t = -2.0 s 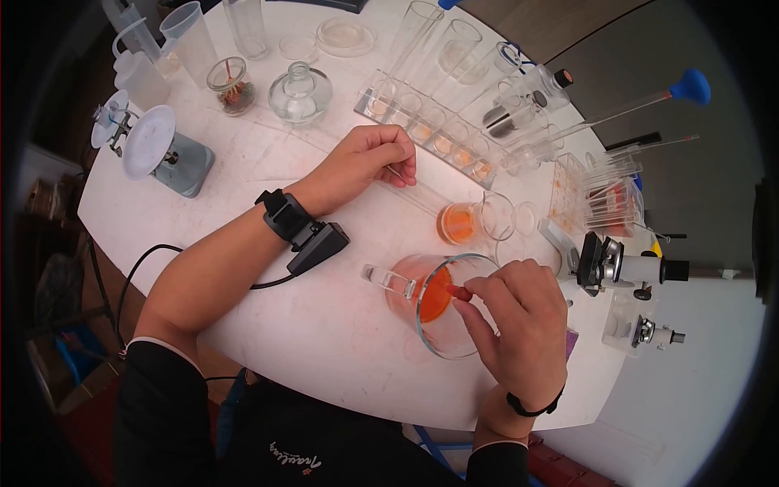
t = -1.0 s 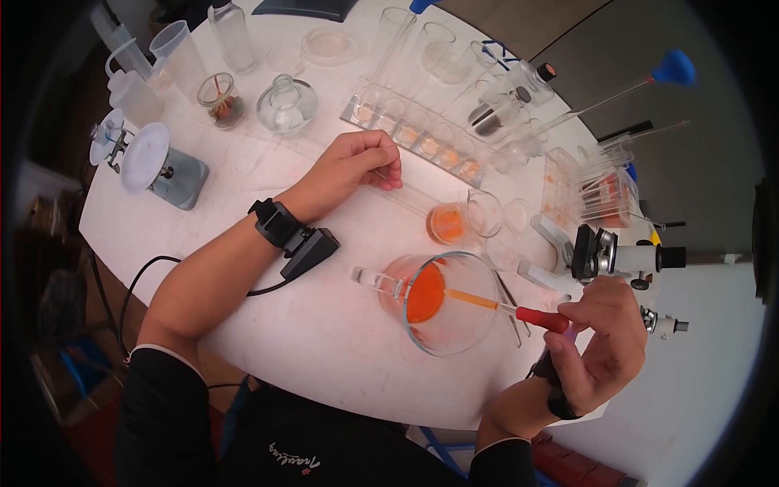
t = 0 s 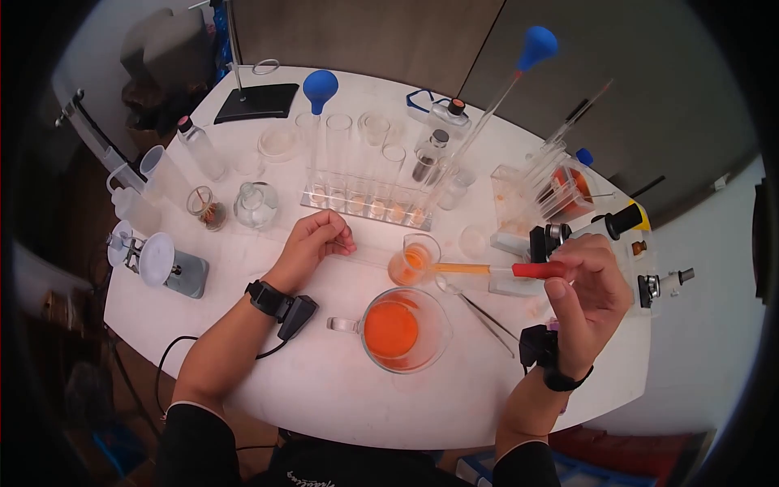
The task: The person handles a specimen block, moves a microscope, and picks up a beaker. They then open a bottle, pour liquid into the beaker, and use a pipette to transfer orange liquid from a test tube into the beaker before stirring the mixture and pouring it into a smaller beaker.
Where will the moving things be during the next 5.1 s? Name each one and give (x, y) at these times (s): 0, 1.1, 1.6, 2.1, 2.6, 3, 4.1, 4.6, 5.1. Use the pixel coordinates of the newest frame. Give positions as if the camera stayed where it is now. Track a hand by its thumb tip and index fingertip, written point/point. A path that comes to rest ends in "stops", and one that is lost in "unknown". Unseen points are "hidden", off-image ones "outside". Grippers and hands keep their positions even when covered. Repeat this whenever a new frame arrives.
glass dropper with red bulb: (500, 270) (474, 243) (481, 240) (488, 243) (485, 243) (483, 243) (479, 245) stops
right hand: (542, 284)/(559, 260) (511, 254)/(523, 239) (516, 254)/(531, 240) (522, 261)/(541, 247) (518, 261)/(536, 248) (516, 261)/(534, 247) (512, 262)/(528, 249) stops

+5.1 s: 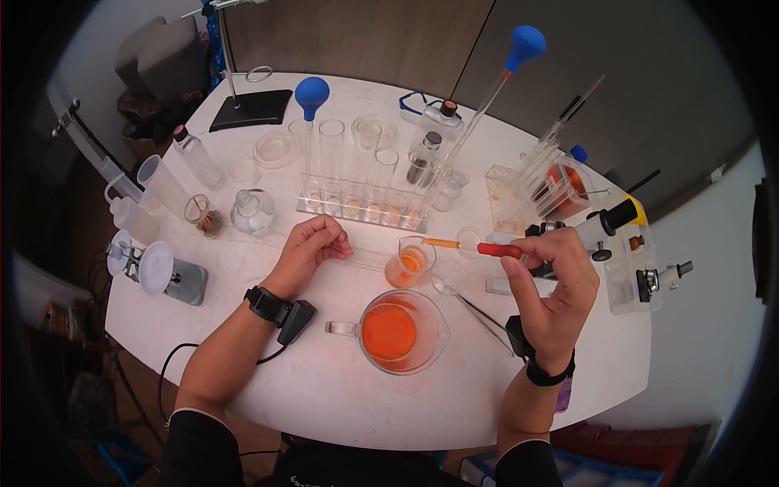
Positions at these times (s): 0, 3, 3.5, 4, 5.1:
glass dropper with red bulb: (470, 246) (460, 253) stops
right hand: (505, 259)/(520, 247) (487, 262)/(496, 256) (479, 261)/(487, 256) stops

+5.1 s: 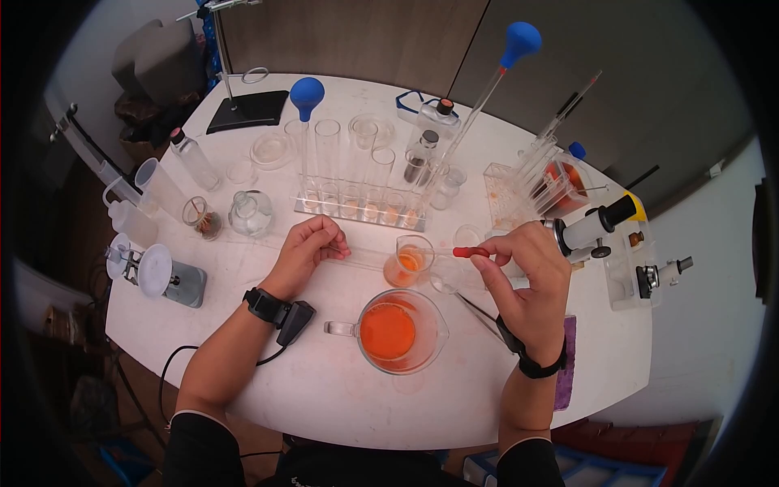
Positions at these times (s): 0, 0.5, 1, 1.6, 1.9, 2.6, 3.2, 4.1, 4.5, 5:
glass dropper with red bulb: (454, 252) (454, 253) (451, 253) (452, 252) (452, 253) (446, 251) (450, 249) (390, 325) (384, 320) (380, 317)
right hand: (479, 258)/(488, 255) (478, 260)/(488, 254) (477, 260)/(487, 252) (478, 260)/(486, 256) (478, 260)/(487, 257) (471, 257)/(480, 255) (476, 256)/(484, 252) (423, 337)/(417, 326) (409, 327)/(404, 320) (407, 323)/(399, 317)

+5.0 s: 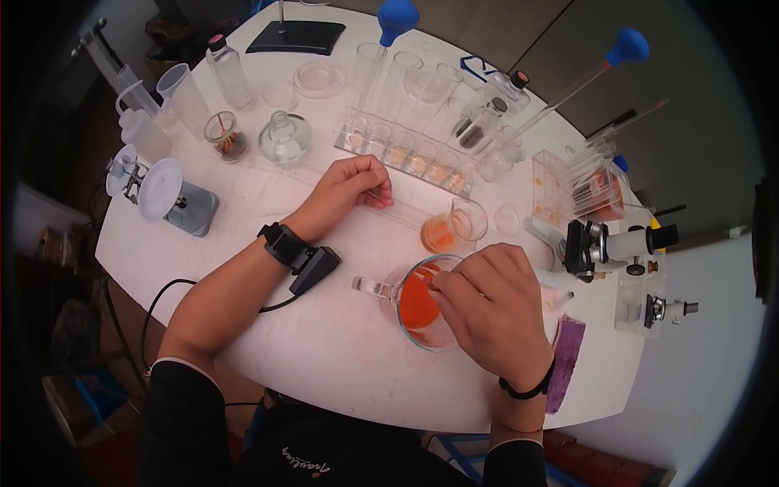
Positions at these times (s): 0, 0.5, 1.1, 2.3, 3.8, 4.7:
glass dropper with red bulb: (428, 285) (428, 285) (432, 284) (557, 203) (536, 236) (543, 248)
right hand: (456, 297)/(452, 288) (452, 296)/(450, 285) (449, 294)/(455, 284) (597, 211)/(585, 201) (563, 265)/(553, 262) (575, 275)/(568, 273)

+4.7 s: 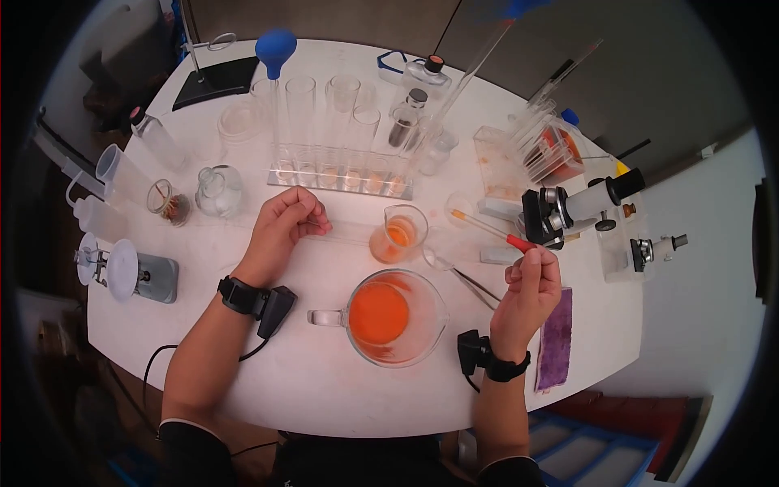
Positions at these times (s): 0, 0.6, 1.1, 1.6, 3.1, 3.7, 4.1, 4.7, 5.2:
glass dropper with red bulb: (494, 231) (519, 238) (597, 224) (598, 166) (469, 150) (471, 149) (470, 148) (478, 156) (478, 153)
right hand: (535, 251)/(528, 250) (555, 268)/(557, 261) (640, 272)/(642, 248) (664, 225)/(660, 185) (524, 131)/(537, 101) (522, 139)/(525, 105) (519, 127)/(528, 100) (532, 131)/(543, 104) (529, 129)/(542, 102)

